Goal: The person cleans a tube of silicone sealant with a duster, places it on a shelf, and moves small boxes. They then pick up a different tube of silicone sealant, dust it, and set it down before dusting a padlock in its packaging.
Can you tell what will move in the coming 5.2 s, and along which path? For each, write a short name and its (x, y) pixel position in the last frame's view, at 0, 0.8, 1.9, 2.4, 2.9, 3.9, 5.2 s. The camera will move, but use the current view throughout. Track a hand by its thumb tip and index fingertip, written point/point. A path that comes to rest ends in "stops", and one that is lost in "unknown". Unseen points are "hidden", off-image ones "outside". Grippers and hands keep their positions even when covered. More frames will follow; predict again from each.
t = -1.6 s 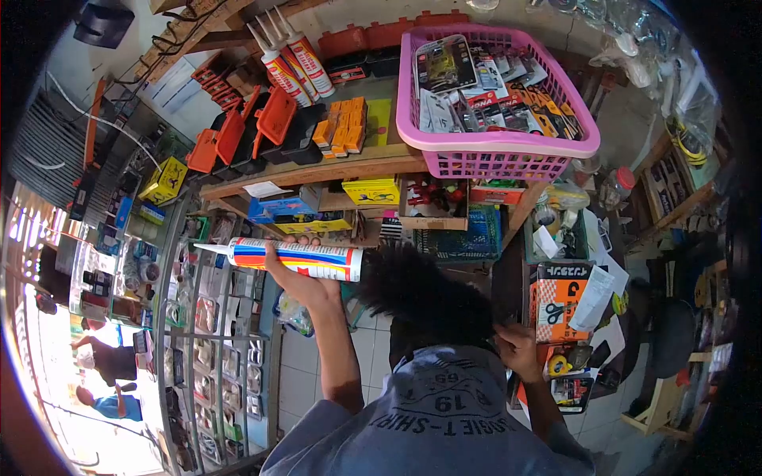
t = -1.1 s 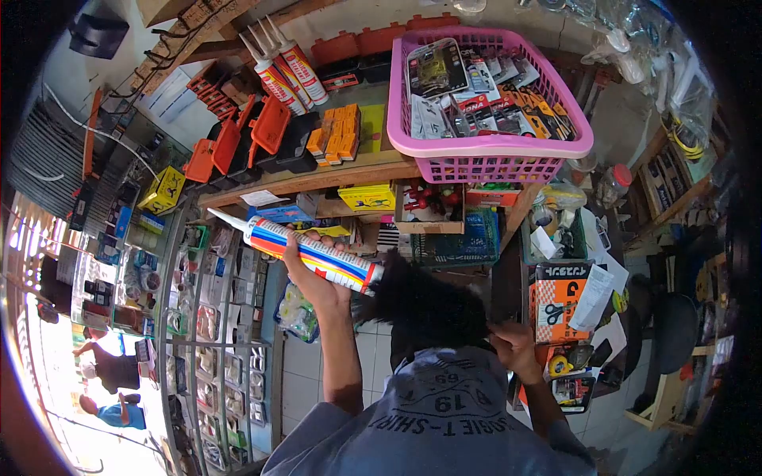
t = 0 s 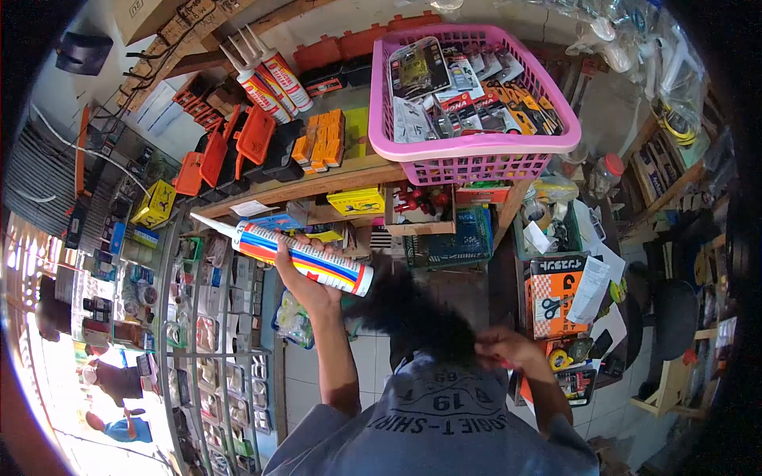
white silicone sealant tube with colored stripes: (300, 258) (294, 263) (334, 288) (366, 296) (387, 274) (346, 76) (279, 89)
black feather duster: (417, 317) (463, 270) (571, 246) stops
left hand: (281, 244)/(289, 229) (267, 252)/(278, 236) (328, 274)/(340, 269) (355, 283)/(365, 274) (391, 280)/(380, 259) (240, 213)/(243, 207) (252, 219)/(257, 218)
right hand: (479, 343)/(487, 351) (520, 313)/(529, 325) (551, 274)/(562, 268) (545, 279)/(568, 280) (416, 299)/(422, 268) (270, 85)/(277, 54) (215, 119)/(220, 84)

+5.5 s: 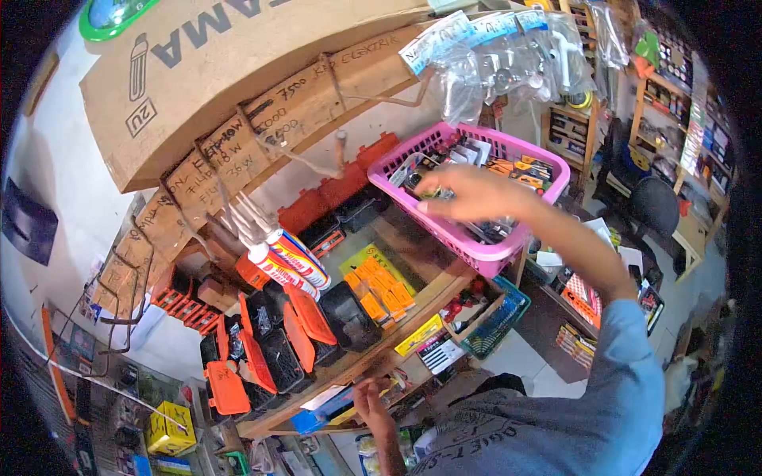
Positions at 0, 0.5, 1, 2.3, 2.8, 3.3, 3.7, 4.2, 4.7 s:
black feather duster: (570, 240) (570, 240) (570, 240) (570, 240) (573, 245) (610, 236) (536, 355) (522, 357) (509, 354)
brass padlock in blister pack: (426, 182) (424, 177) (408, 164) (565, 348) (560, 359) (539, 355) (542, 389) (522, 390) (506, 391)
left hand: (372, 385)/(373, 381) (414, 388)/(416, 382) (429, 397)/(431, 391) (545, 358)/(561, 344) (544, 364)/(559, 342) (506, 362)/(540, 335) (506, 379)/(528, 372) (477, 390)/(508, 372) (460, 394)/(489, 370)
right hand: (424, 209)/(421, 192) (422, 193)/(433, 162) (424, 186)/(416, 150) (597, 284)/(598, 282) (583, 285)/(590, 275) (616, 294)/(611, 295) (606, 336)/(599, 337) (592, 330)/(586, 332) (583, 318)/(584, 322)

